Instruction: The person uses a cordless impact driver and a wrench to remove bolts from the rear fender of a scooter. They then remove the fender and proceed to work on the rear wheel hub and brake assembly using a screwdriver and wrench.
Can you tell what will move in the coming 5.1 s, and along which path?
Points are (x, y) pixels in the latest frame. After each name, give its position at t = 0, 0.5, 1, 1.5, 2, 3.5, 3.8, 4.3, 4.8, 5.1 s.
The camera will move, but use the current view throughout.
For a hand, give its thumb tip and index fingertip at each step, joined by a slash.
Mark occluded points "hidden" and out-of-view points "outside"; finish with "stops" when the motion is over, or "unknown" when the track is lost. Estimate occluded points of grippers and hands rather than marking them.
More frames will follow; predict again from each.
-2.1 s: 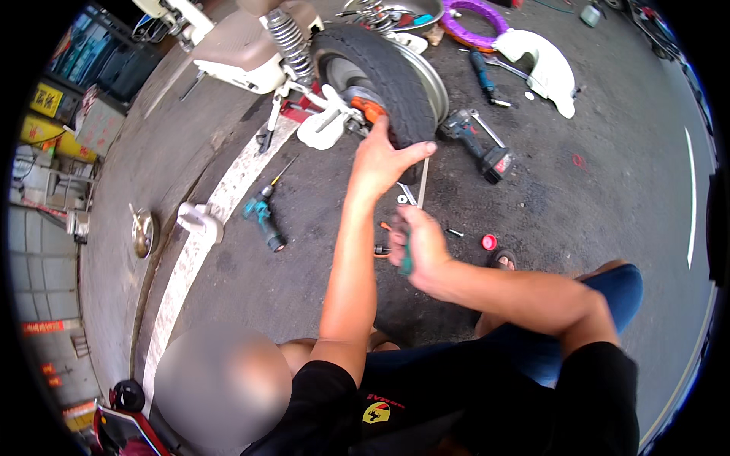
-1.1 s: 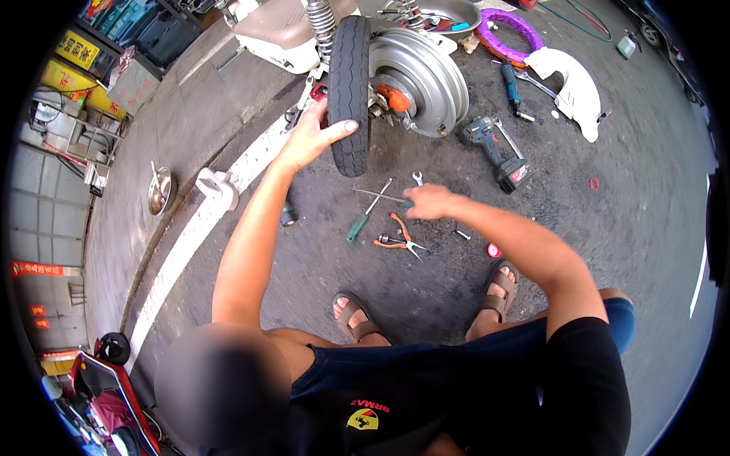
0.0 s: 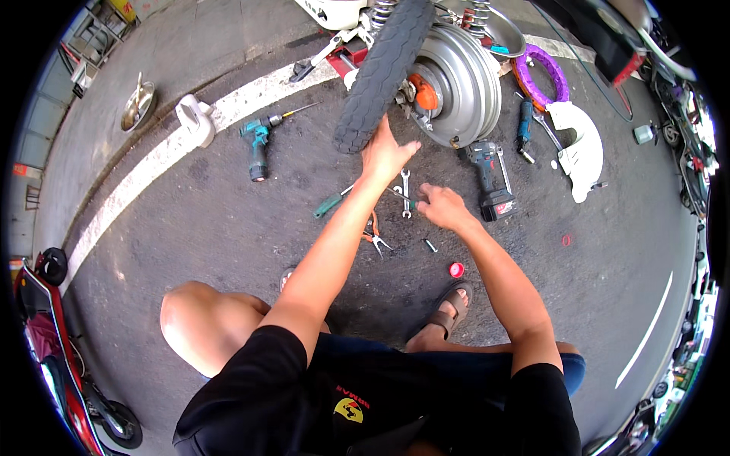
long green-handled screwdriver: (408, 202) (408, 239) stops
left hand: (417, 141)/(382, 103) (431, 136)/(405, 101) (428, 127)/(404, 98) (427, 131)/(397, 96) (426, 130)/(399, 99) (407, 129)/(376, 96) (417, 131)/(384, 98) (427, 136)/(396, 100) stops
right hand: (418, 200)/(422, 190) (437, 123)/(437, 136) (428, 127)/(434, 130) (432, 120)/(440, 120) (432, 125)/(437, 122) (416, 130)/(426, 126) (418, 129)/(428, 122) (428, 135)/(435, 130) (427, 131)/(428, 138) (431, 135)/(432, 133)

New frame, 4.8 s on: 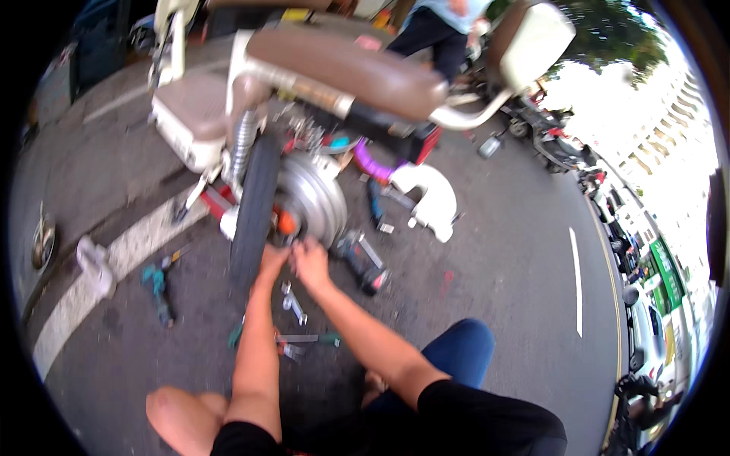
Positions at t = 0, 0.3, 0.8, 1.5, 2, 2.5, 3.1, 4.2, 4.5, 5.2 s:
left hand: (296, 248)/(263, 229) (297, 248)/(266, 227) (296, 248)/(270, 228) (297, 247)/(274, 229) (295, 247)/(264, 223) (301, 249)/(272, 226) (301, 250)/(272, 229) (265, 233)/(275, 242) (269, 232)/(281, 244) (272, 235)/(278, 247)

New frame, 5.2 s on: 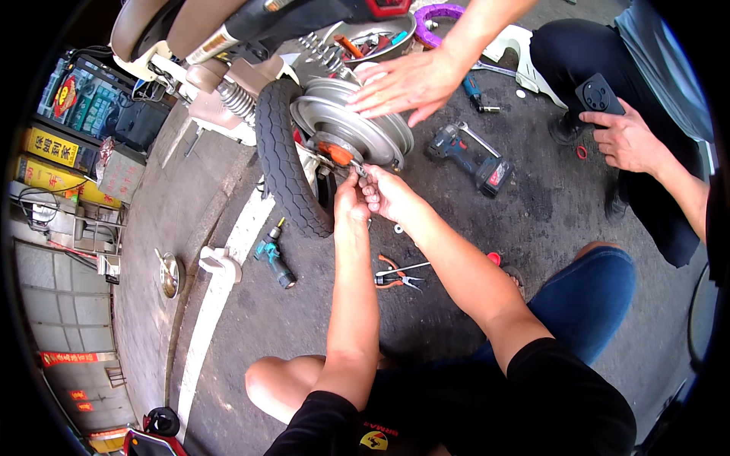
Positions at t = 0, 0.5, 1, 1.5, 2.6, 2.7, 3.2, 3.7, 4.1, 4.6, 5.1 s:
black rubber tire: (287, 160) (287, 160) (287, 160) (287, 160) (287, 160) (287, 160) (302, 173) (287, 187) (300, 174) stops
silver wheel rim with hub motor: (351, 125) (351, 125) (351, 125) (351, 125) (351, 125) (351, 125) (351, 125) (351, 125) (330, 122) (340, 117) (335, 125)
left hand: (350, 167)/(359, 177) (364, 182)/(372, 183) (370, 193)/(378, 190) (357, 169)/(366, 169) (372, 184)/(387, 181) (368, 190)/(374, 183) (323, 200)/(329, 184) (320, 170)/(331, 160) (334, 145)/(346, 139) stops
right hand: (365, 164)/(364, 180) (379, 168)/(377, 183) (373, 183)/(368, 184) (376, 177)/(372, 182) (406, 258)/(414, 252) (406, 257)/(411, 244) (326, 183)/(319, 170) (288, 178)/(298, 171) (353, 154)/(353, 124) (337, 136)/(333, 100) (321, 138)/(314, 106)

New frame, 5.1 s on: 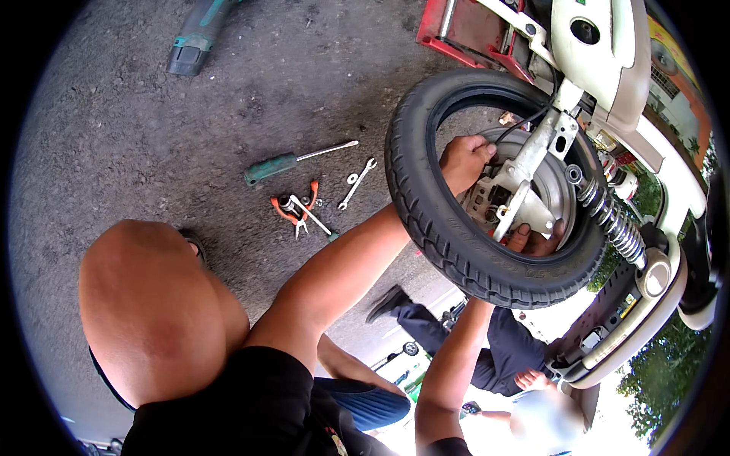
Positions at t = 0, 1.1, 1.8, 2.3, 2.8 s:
black rubber tire: (494, 189) (494, 189) (494, 189) (552, 256) (542, 254)
silver wheel rim with hub motor: (522, 192) (533, 179) (516, 228) stops
left hand: (494, 148)/(492, 157) (485, 183)/(488, 171) (470, 155)/(466, 146) (449, 277)/(454, 267) (599, 301)/(602, 280)
right hand: (528, 227)/(557, 222) (503, 240)/(520, 225) (533, 255)/(537, 235) (572, 230)/(570, 217) (577, 275)/(582, 259)

